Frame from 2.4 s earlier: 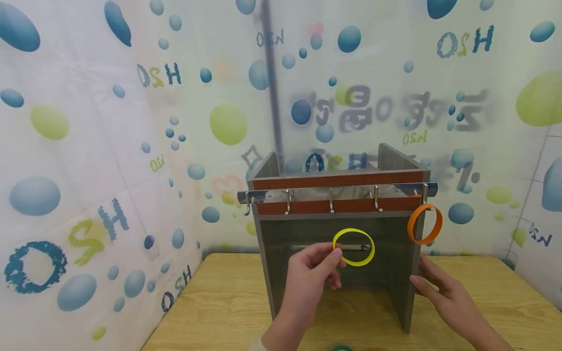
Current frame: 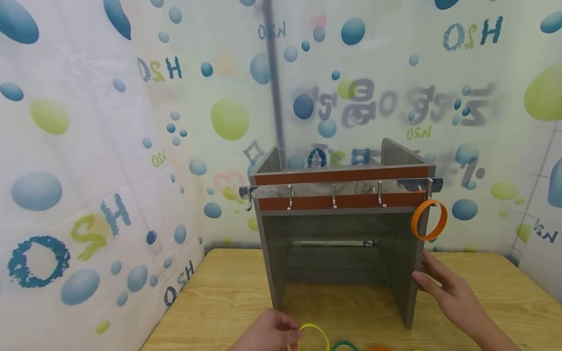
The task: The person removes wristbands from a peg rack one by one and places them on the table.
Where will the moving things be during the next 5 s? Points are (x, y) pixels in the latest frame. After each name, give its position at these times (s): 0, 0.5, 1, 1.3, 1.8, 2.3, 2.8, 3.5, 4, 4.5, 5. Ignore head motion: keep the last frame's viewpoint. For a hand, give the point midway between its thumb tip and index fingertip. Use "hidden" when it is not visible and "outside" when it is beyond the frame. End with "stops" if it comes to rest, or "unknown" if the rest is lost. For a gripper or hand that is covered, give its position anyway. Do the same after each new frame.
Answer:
left hand: (298, 336) (296, 350) outside outside outside (302, 337) (335, 319) (386, 249) (404, 230) (418, 236) (423, 239)

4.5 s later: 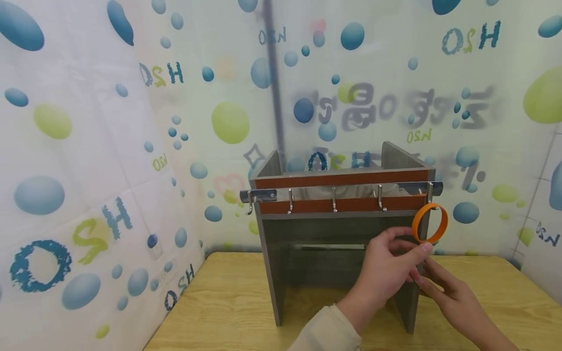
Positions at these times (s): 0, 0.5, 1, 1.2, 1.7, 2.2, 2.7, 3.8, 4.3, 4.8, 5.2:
orange wristband: (430, 223) (430, 225) (438, 221) (437, 214) (441, 214) (437, 225) (424, 242) (387, 254) (372, 257) (361, 262) (354, 265)
left hand: (419, 239) (423, 242) (425, 228) (424, 222) (425, 220) (419, 230) (405, 247) (372, 258) (357, 261) (346, 266) (339, 269)

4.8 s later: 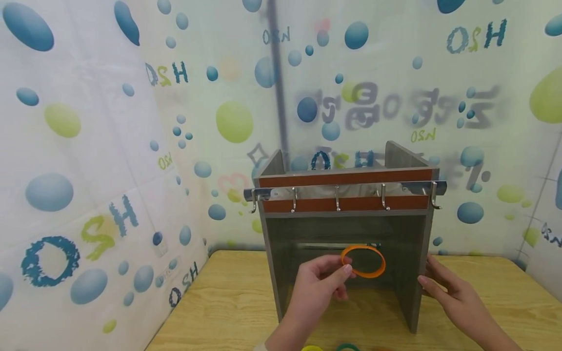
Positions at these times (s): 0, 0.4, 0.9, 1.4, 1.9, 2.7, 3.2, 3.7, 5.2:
orange wristband: (364, 261) (356, 264) (349, 267) (340, 270) (331, 276) (311, 287) (295, 302) (286, 322) (277, 350)
left hand: (348, 265) (342, 268) (335, 271) (327, 274) (319, 279) (297, 289) (280, 303) (271, 319) outside

